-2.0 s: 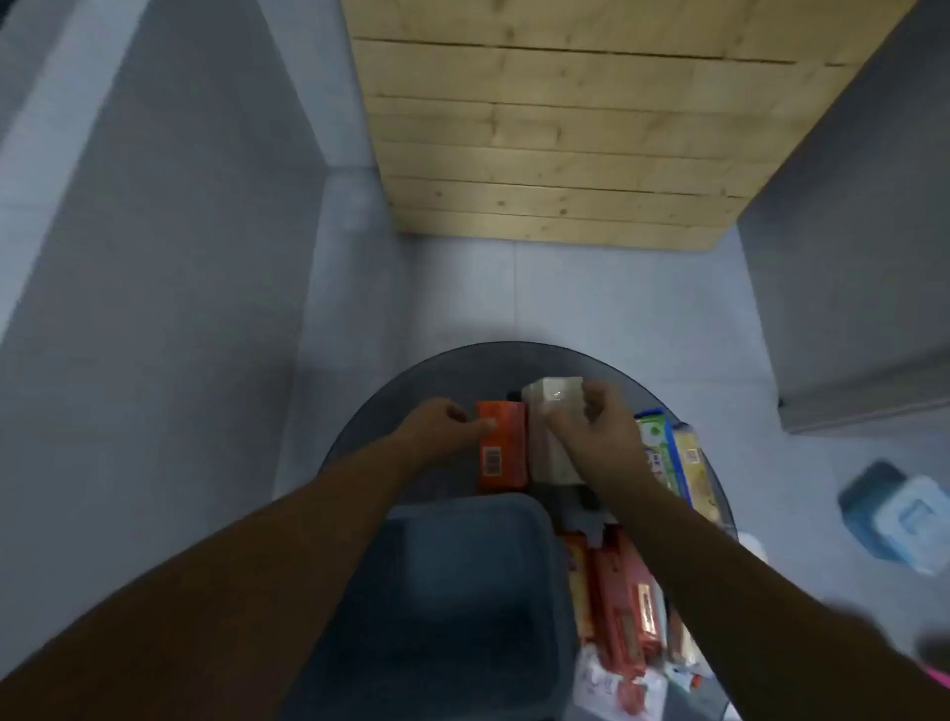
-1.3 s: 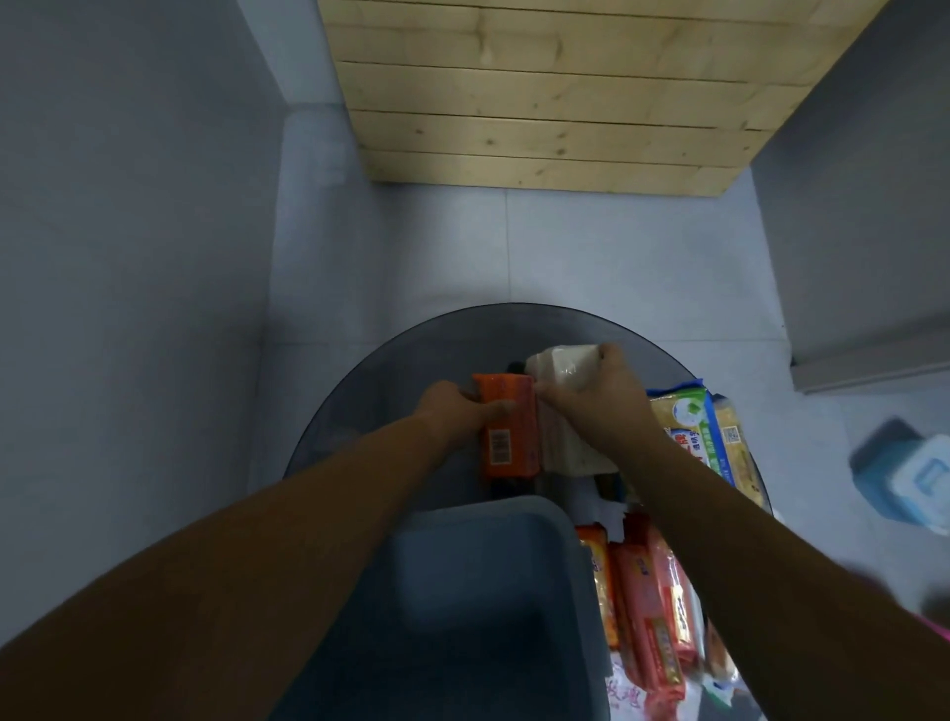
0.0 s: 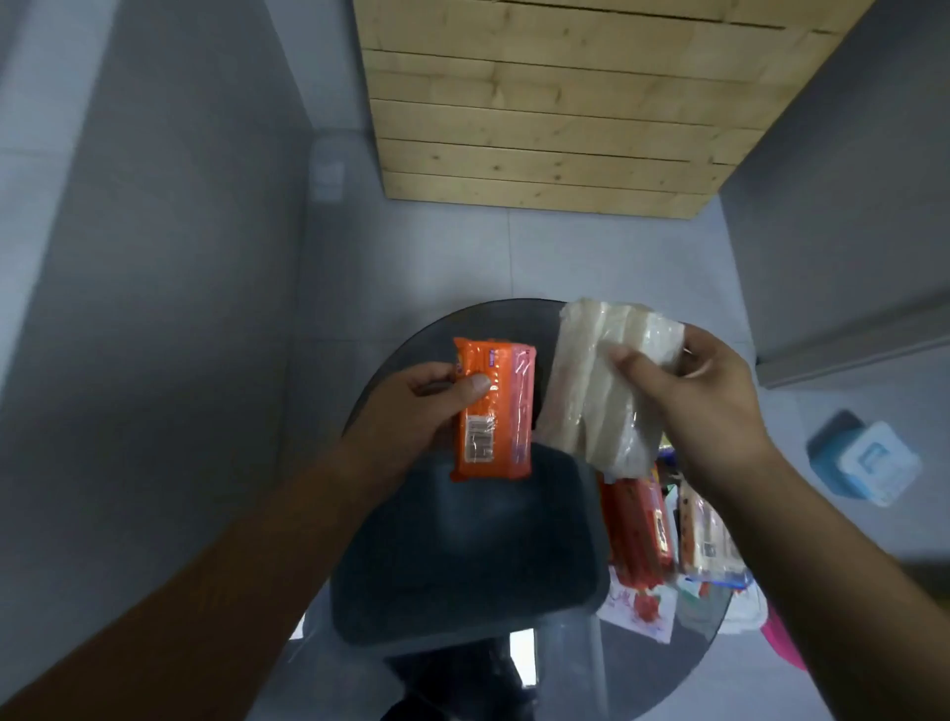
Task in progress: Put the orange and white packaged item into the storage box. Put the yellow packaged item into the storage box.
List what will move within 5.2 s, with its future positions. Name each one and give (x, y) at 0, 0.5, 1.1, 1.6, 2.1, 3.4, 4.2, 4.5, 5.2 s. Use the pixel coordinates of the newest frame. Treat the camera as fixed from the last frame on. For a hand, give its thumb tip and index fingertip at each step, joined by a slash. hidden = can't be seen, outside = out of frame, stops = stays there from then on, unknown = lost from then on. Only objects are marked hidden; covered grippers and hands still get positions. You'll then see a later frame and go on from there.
orange soap pack with barcode: (493, 409) (461, 546) (451, 524) (453, 520) (451, 519) (482, 541) stops
white soap pack in clear wrap: (609, 387) (567, 524) (521, 524) (521, 517) (519, 515) (547, 523) stops
yellow soap pack with blue edge: (663, 395) (663, 395) (663, 395) (663, 395) (663, 395) (663, 395) (641, 406) (630, 406) (665, 399)
left hand: (483, 383)/(488, 381) (450, 528)/(449, 514) (452, 501)/(442, 498) (451, 500)/(445, 503) (444, 497)/(437, 498) (535, 491)/(528, 517) (651, 399)/(613, 404) (657, 395)/(606, 403) (636, 396)/(608, 397)
right hand: (614, 348)/(632, 337) (568, 494)/(580, 469) (501, 494)/(530, 470) (517, 486)/(529, 466) (492, 494)/(521, 470) (668, 454)/(659, 453) (668, 388)/(675, 389) (659, 400)/(661, 392) (699, 392)/(689, 389)

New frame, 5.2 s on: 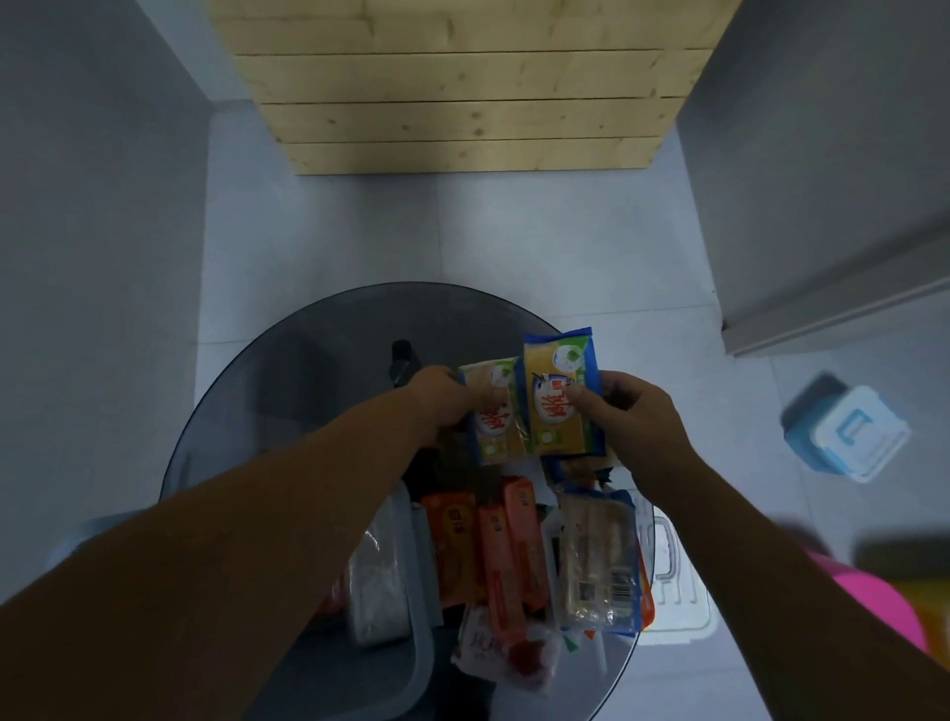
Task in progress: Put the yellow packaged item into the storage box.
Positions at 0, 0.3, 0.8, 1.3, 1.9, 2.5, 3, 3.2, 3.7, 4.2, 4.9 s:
yellow soap pack with blue edge: (494, 410) (493, 410) (490, 391) (426, 365) (130, 656) (199, 624) (77, 653) (53, 650) (56, 653) (70, 653) (138, 634)
yellow soap pack with blue edge: (561, 394) (559, 393) (558, 391) (501, 372) (235, 627) (262, 613) (258, 585) (267, 580) (291, 569) (299, 569) (292, 557)
left hand: (507, 398)/(484, 399) (498, 393)/(475, 391) (485, 373)/(456, 374) (418, 345)/(399, 348) (60, 652)/(84, 630) (144, 603)/(162, 586) outside/(28, 613) outside outside/(7, 608) (0, 628)/(12, 606) (49, 628)/(81, 591)
right hand: (570, 392)/(569, 385) (569, 392)/(567, 385) (569, 386)/(568, 379) (517, 357)/(503, 356) (242, 645)/(255, 601) (260, 617)/(281, 591) (255, 590)/(279, 568) (262, 583)/(291, 556) (284, 563)/(320, 546) (314, 562)/(336, 560) (151, 620)/(179, 583)

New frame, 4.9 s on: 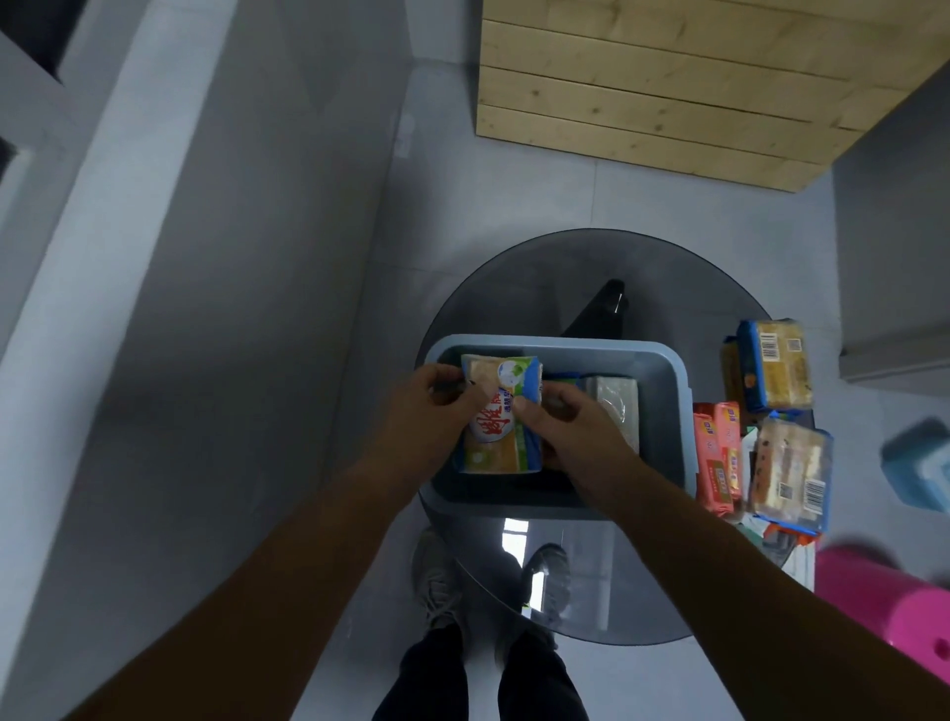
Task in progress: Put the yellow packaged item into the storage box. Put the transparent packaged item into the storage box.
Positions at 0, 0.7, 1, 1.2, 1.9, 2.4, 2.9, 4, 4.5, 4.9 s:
yellow soap pack with blue edge: (500, 413) (470, 420) (475, 423) (475, 422) (486, 419) stops
transparent soap pack with blue trim: (791, 474) (791, 474) (791, 474) (791, 474) (791, 474) (791, 474) (799, 474) (644, 435) (618, 426) (620, 424)
left hand: (481, 381)/(474, 372) (444, 366)/(428, 363) (438, 370)/(426, 364) (437, 370)/(425, 363) (533, 358)/(513, 338) (821, 457)/(816, 472) (805, 425)/(790, 455) (639, 418)/(634, 423) (601, 412)/(616, 423) (615, 409)/(632, 420)
right hand: (517, 404)/(516, 391) (484, 404)/(485, 398) (486, 410)/(485, 404) (477, 403)/(482, 401) (676, 418)/(655, 427) (894, 470)/(882, 478) (824, 446)/(815, 455) (721, 409)/(692, 420) (647, 416)/(617, 417) (663, 422)/(645, 424)

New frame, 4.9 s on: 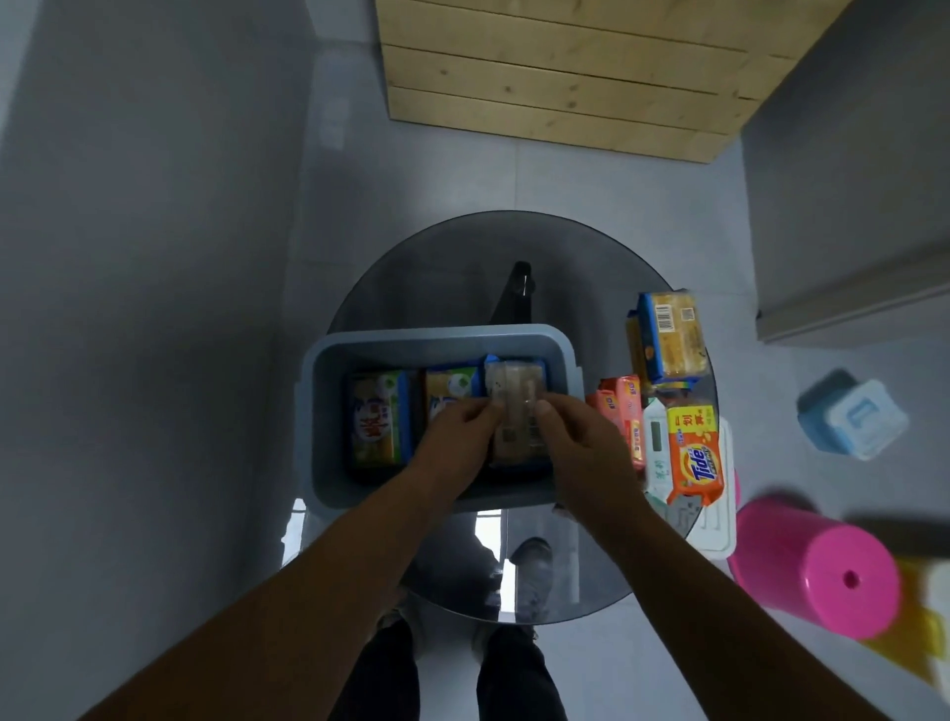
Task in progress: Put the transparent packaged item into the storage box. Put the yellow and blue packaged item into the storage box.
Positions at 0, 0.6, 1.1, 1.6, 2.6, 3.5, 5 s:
yellow and blue soap pack with barcode: (674, 336) (674, 336) (675, 333) (679, 323) (405, 418) (401, 419) (391, 417)
yellow soap pack with blue edge: (638, 345) hidden hidden (704, 339) (500, 412) (458, 415) (458, 417)
left hand: (501, 396)/(520, 405) (688, 328)/(689, 333) (688, 323)/(664, 332) (684, 317)/(657, 318) (407, 414)/(380, 402) (397, 411)/(374, 409) (571, 411)/(575, 407)
right hand: (542, 405)/(527, 408) (740, 343)/(722, 354) (723, 317)/(681, 336) (728, 301)/(703, 320) (513, 389)/(519, 380) (463, 400)/(471, 387) (645, 425)/(635, 439)

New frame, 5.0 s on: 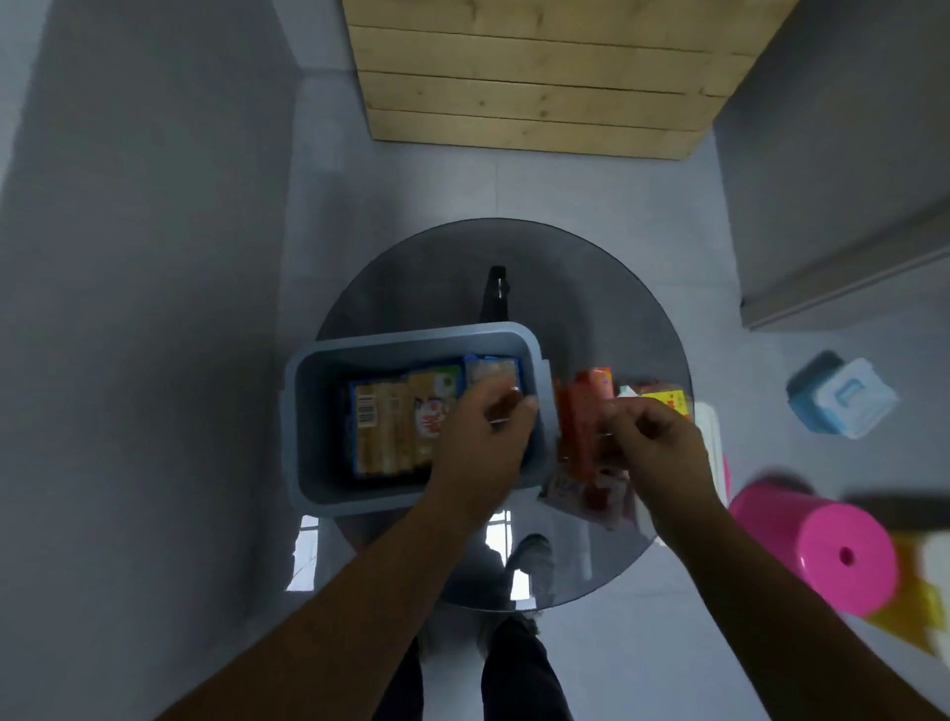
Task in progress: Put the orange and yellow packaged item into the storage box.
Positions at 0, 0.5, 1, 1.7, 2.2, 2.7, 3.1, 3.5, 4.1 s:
orange and yellow Tide pack: (665, 401) (665, 401) (671, 430) (670, 435) (698, 426) (528, 404) (489, 409) (483, 405) (503, 407)
pink-orange soap pack: (576, 431) (576, 431) (591, 409) (596, 410) (621, 399) (428, 407) (422, 411) (425, 409) (440, 412)
right hand: (605, 408)/(598, 422) (695, 412)/(698, 417) (659, 413)/(667, 412) (658, 420)/(670, 411) (693, 403)/(692, 397) (524, 379)/(539, 363) (482, 384)/(496, 384) (471, 380)/(498, 388) (529, 371)/(530, 387)

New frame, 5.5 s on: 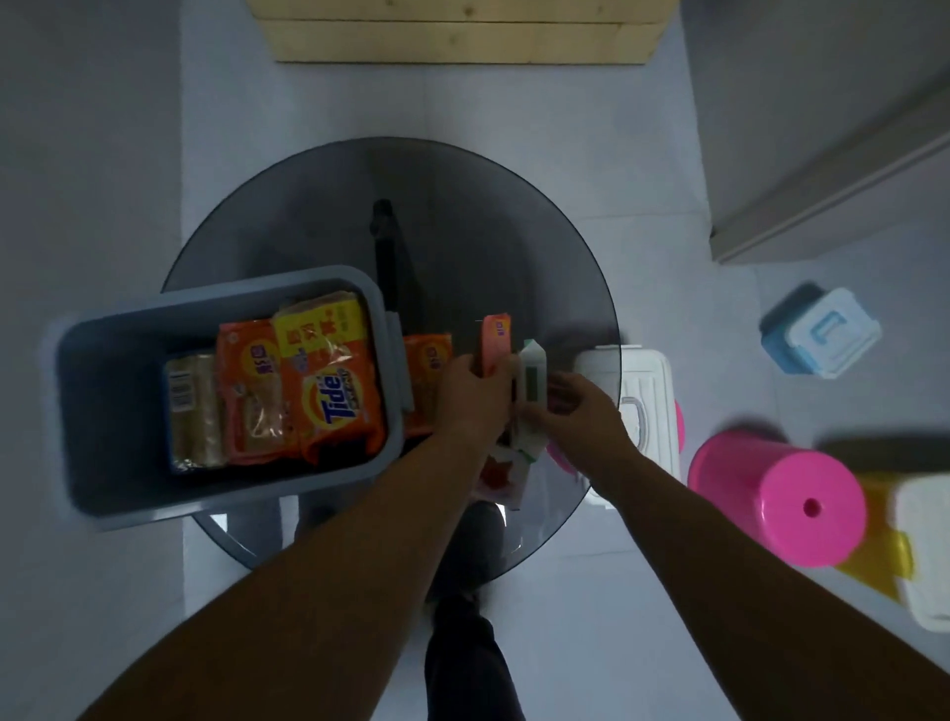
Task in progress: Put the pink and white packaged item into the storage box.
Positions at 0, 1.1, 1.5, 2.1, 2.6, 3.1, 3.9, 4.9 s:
pink soap pack: (496, 357) (513, 357) (212, 376) (97, 391) (119, 390) (134, 392) (141, 413) (136, 414)
white and pale green packet: (530, 397) (574, 391) (339, 382) (151, 399) (151, 396) (163, 397) (160, 403) (125, 407)
left hand: (510, 349)/(505, 364) (528, 367)/(534, 378) (225, 387)/(219, 394) (87, 406)/(113, 413) (110, 408)/(126, 417) (107, 418)/(123, 412) (119, 422)/(81, 410) (131, 425)/(102, 413)
right hand: (516, 406)/(535, 382) (573, 386)/(572, 369) (349, 379)/(348, 356) (150, 396)/(172, 373) (153, 385)/(171, 369) (164, 393)/(192, 378) (149, 401)/(192, 383) (133, 398)/(170, 366)

